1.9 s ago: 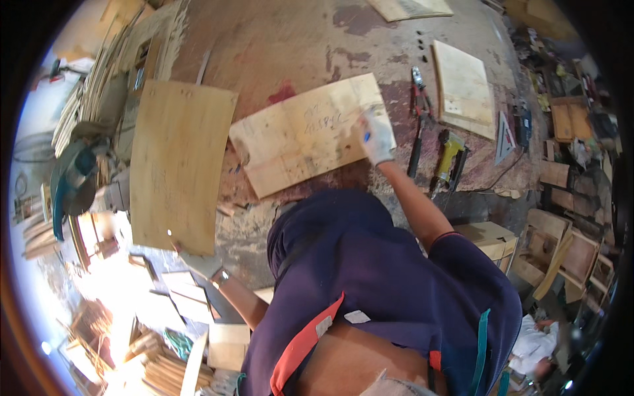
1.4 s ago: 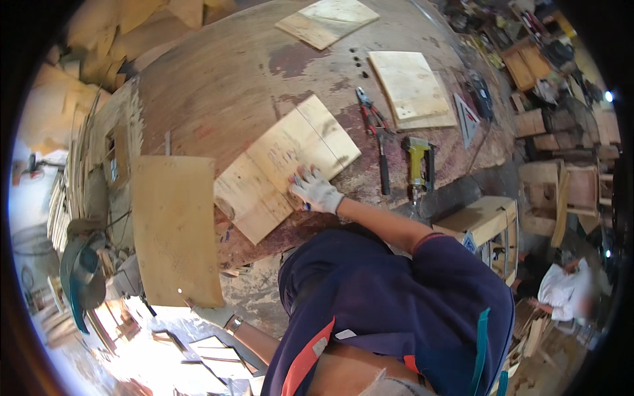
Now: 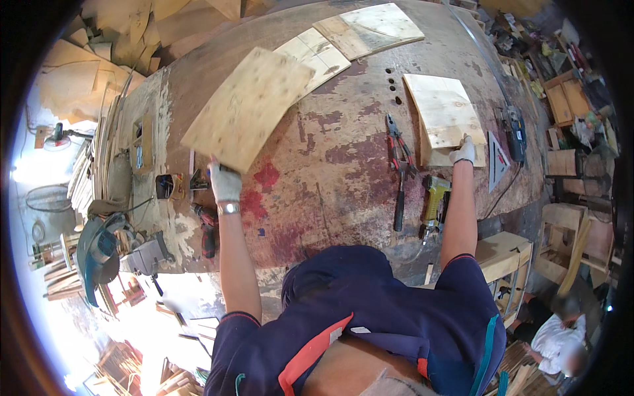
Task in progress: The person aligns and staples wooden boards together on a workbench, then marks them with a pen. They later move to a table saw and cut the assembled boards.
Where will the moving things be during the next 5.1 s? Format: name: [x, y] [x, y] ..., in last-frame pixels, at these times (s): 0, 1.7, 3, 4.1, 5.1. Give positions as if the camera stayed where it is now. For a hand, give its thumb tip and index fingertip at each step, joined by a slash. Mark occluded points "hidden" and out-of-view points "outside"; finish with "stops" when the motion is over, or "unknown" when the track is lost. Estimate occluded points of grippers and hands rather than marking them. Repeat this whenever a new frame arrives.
large tan plywood sheet: [248, 107] [250, 135] stops
square plywood board with knots: [444, 111] [291, 215] [268, 224] [262, 237] [268, 223]
square plywood board with pencil line: [436, 156] [447, 125] [346, 115] [340, 224] [351, 167]
left hand: [208, 156]/[217, 145] [325, 230]/[318, 218] [298, 216]/[296, 210] [343, 237]/[333, 227] [318, 225]/[298, 214]
right hand: [465, 130]/[460, 134] [468, 144]/[488, 143] [397, 154]/[404, 145] [396, 225]/[379, 213] [397, 160]/[396, 160]

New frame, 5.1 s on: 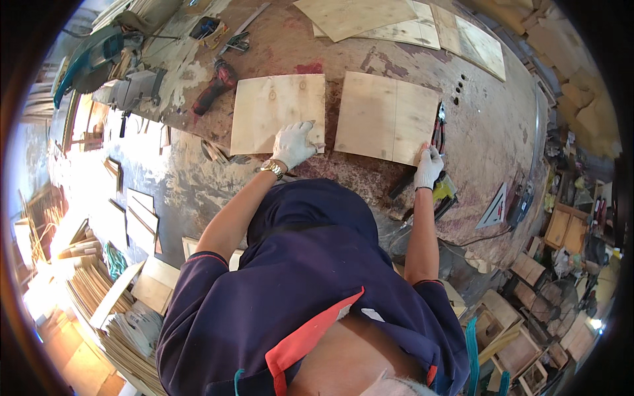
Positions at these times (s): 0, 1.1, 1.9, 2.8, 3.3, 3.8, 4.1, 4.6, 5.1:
square plywood board with pencil line: [387, 118] [367, 119] stops
yellow pneumatic staple gun: [443, 193] [443, 193] [443, 193] [442, 192] [367, 184] [332, 174] [330, 169] [329, 163] [339, 105]
left hand: [323, 146]/[311, 125] [317, 163]/[323, 136] [316, 160]/[322, 138] [316, 127]/[316, 106] [329, 128]/[329, 104] [333, 129]/[333, 105] [334, 128]/[334, 105] [335, 130]/[335, 106] [323, 92]/[308, 77]
right hand: [424, 143]/[421, 144] [402, 145]/[410, 144] [402, 142]/[409, 138] [427, 189]/[442, 197] [360, 196]/[369, 189] [330, 184]/[339, 179] [327, 180]/[337, 176] [329, 172]/[339, 170] [341, 116]/[347, 120]

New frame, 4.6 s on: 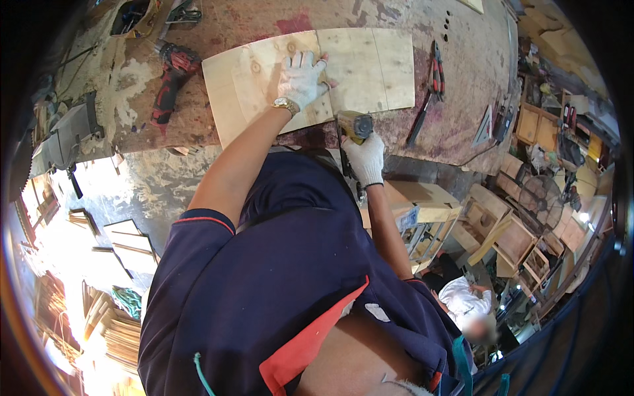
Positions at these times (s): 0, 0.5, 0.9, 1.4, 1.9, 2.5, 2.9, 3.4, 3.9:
yellow pneumatic staple gun: [354, 130] [359, 70] [346, 49] [340, 51] [344, 66] [349, 89] [352, 100] [352, 113] [354, 124]
left hand: [333, 85]/[326, 57] [309, 45]/[285, 31] [321, 58]/[292, 34] [316, 57]/[294, 33] [306, 50]/[294, 30] [307, 47]/[294, 28] stops
right hand: [346, 134]/[352, 128] [349, 73]/[354, 75] [339, 48]/[341, 51] [333, 51]/[337, 55] [340, 68]/[340, 72] [343, 93]/[345, 97] [345, 104]/[349, 109] [345, 118]/[350, 123] [348, 132]/[351, 135]

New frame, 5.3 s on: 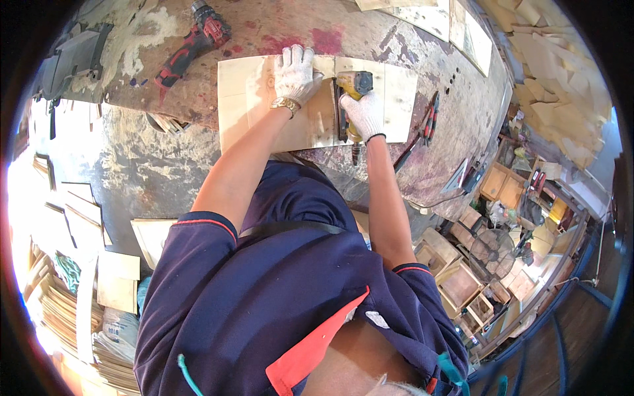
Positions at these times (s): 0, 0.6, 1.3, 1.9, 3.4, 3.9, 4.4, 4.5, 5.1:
square plywood board with knots: [271, 103] [274, 102] [272, 77] [299, 49] stops
square plywood board with pencil line: [381, 99] [381, 99] [408, 115] [395, 88] stops
yellow pneumatic staple gun: [351, 94] [353, 78] [413, 176] [398, 129] [344, 95] [346, 95] [348, 94] [348, 95] [335, 74]
left hand: [315, 71]/[310, 52] [316, 71]/[311, 55] [366, 93]/[360, 78] [372, 143]/[367, 122] unknown
right hand: [343, 96]/[345, 99] [347, 78]/[348, 82] [406, 173]/[410, 168] [386, 135]/[404, 123] [336, 97]/[345, 90] [341, 90]/[355, 88] [340, 96]/[354, 88] [339, 98]/[350, 90] [327, 62]/[341, 60]

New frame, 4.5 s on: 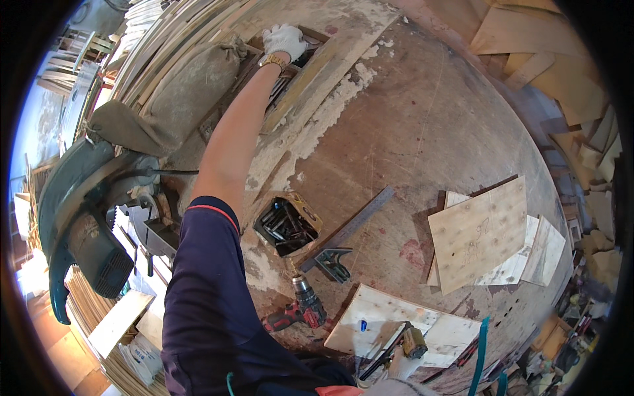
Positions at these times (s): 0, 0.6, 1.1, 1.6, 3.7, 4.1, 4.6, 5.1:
yellow pneumatic staple gun: [406, 344] [399, 339] outside outside outside outside outside outside
strip of staples: hidden [300, 51] [398, 370] outside hidden hidden hidden hidden
left hand: [303, 43]/[296, 41] [313, 65]/[305, 55] [393, 373]/[403, 370] outside [451, 395]/[467, 383] outside/[464, 390] outside [415, 355]/[418, 326]
right hand: [397, 347]/[411, 337] [397, 330]/[410, 323] outside/[414, 391] outside outside outside outside outside/[433, 393]

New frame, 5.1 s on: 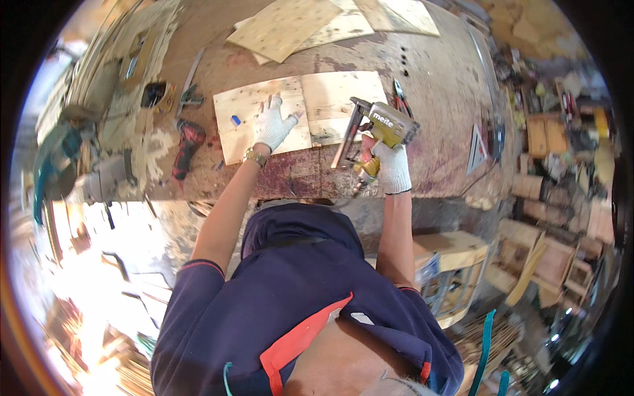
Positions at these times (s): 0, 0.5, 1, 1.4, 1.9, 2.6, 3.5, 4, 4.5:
square plywood board with knots: [260, 119] [268, 117] [270, 118] [272, 118] [274, 117] [270, 116] stops
yellow pneumatic staple gun: [377, 134] [330, 88] [317, 83] [318, 86] [323, 94] [325, 109] [331, 133] [332, 145] [333, 155]
left hand: [305, 114]/[280, 91] [317, 140]/[282, 108] [309, 132]/[289, 111] [301, 132]/[286, 112] [298, 135]/[283, 116] [303, 127]/[290, 111] [314, 148]/[286, 106] stops
right hand: [363, 135]/[364, 129] [323, 83]/[325, 83] [312, 78]/[314, 78] [312, 83]/[314, 82] [316, 92]/[317, 93] [319, 108]/[320, 108] [326, 134]/[327, 134] [327, 149]/[328, 150] [326, 159]/[329, 162]

